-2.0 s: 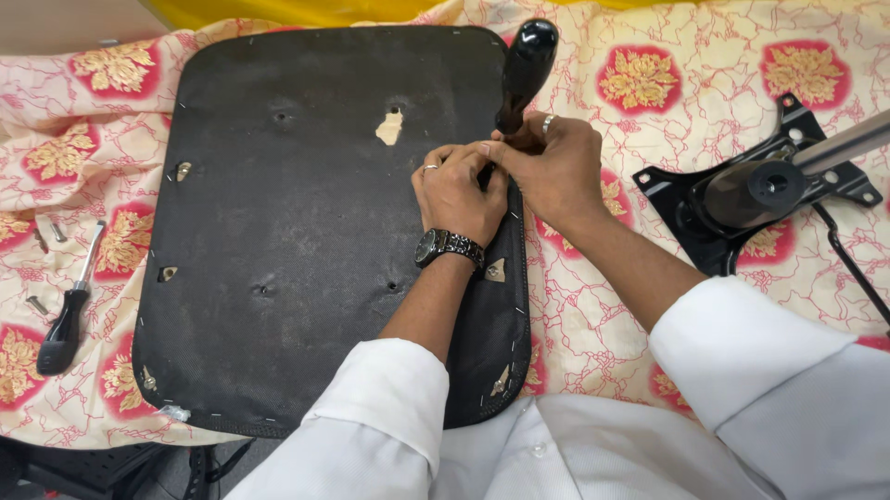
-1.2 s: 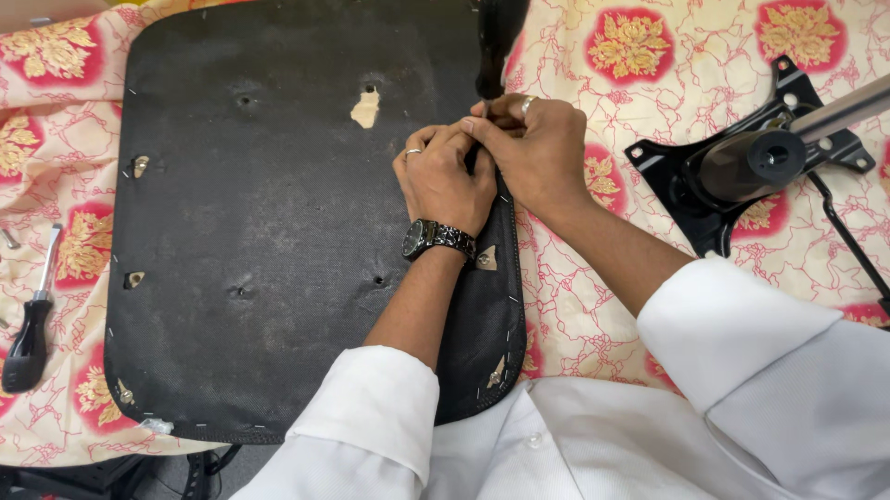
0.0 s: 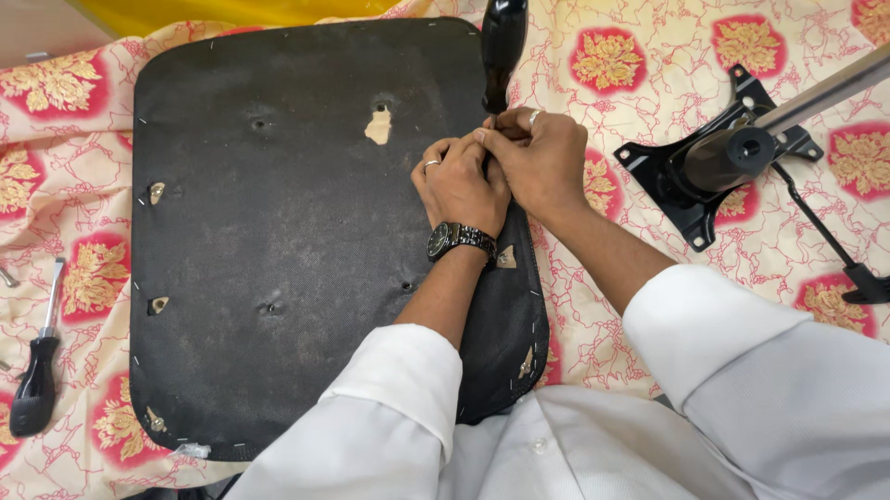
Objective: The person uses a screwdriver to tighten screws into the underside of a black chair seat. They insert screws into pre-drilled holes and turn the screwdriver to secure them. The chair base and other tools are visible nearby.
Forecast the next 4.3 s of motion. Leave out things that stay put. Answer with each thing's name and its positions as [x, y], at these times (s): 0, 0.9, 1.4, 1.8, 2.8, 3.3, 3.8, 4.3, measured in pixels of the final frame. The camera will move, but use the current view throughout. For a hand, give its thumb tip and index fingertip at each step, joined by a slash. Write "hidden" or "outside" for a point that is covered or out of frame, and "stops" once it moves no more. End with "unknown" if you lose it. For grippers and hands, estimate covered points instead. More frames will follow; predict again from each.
black-handled screwdriver: [499, 72] [467, 87] [476, 91] [492, 81] [489, 89] [487, 100] [523, 76] [498, 86]
right hand: [481, 132]/[491, 127] [477, 131]/[476, 119] [480, 139]/[480, 126] [483, 136]/[484, 127] [487, 141]/[490, 130] [483, 143]/[493, 137] [489, 126]/[498, 125] [489, 139]/[494, 136]

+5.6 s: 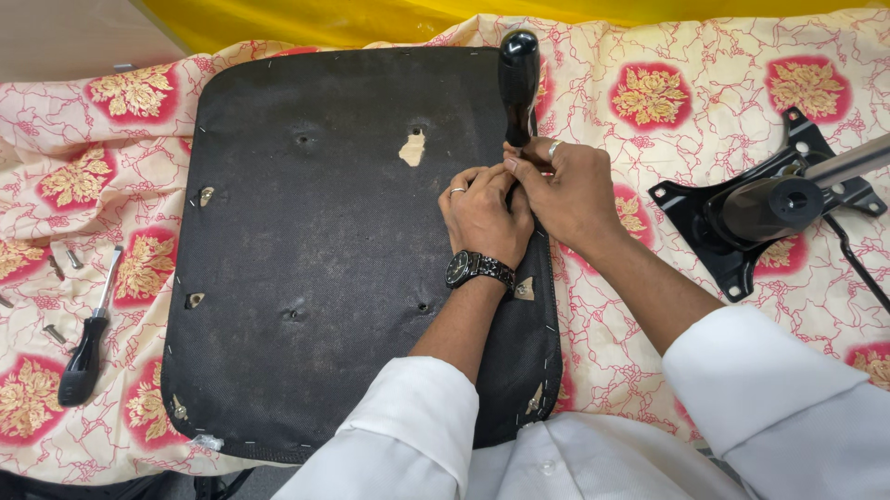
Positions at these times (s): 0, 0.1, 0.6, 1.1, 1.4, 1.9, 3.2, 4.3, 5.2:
black-handled screwdriver: [519, 108] [520, 111] [520, 109] [532, 106] [528, 105] [538, 108] [537, 118] [676, 153] [836, 319]
left hand: [518, 190]/[516, 175] [517, 191]/[515, 174] [516, 190]/[516, 174] [517, 189]/[517, 174] [518, 188]/[516, 178] [519, 187]/[516, 179] [522, 189]/[518, 177] [554, 210]/[553, 200] [812, 342]/[769, 380]
right hand: [512, 160]/[515, 151] [512, 162]/[518, 155] [508, 160]/[518, 157] [511, 157]/[520, 153] [513, 152]/[515, 121] [514, 146]/[527, 126] [501, 141]/[534, 135] [623, 153]/[629, 161] [875, 287]/[813, 279]

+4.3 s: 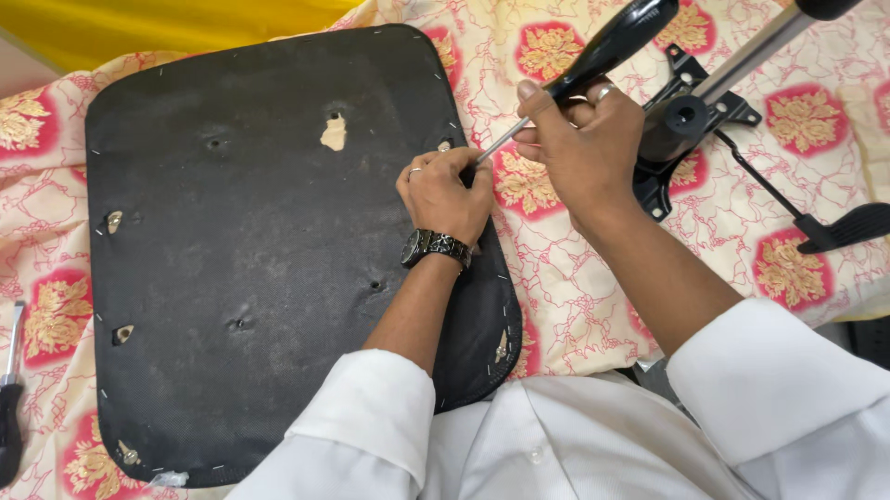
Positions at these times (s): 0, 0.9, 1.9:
black-handled screwdriver: [573, 81] [740, 201] [758, 228]
left hand: [483, 168]/[481, 159] [725, 224]/[701, 271] [688, 255]/[663, 294]
right hand: [527, 90]/[536, 99] [763, 165]/[716, 173] [776, 197]/[778, 193]

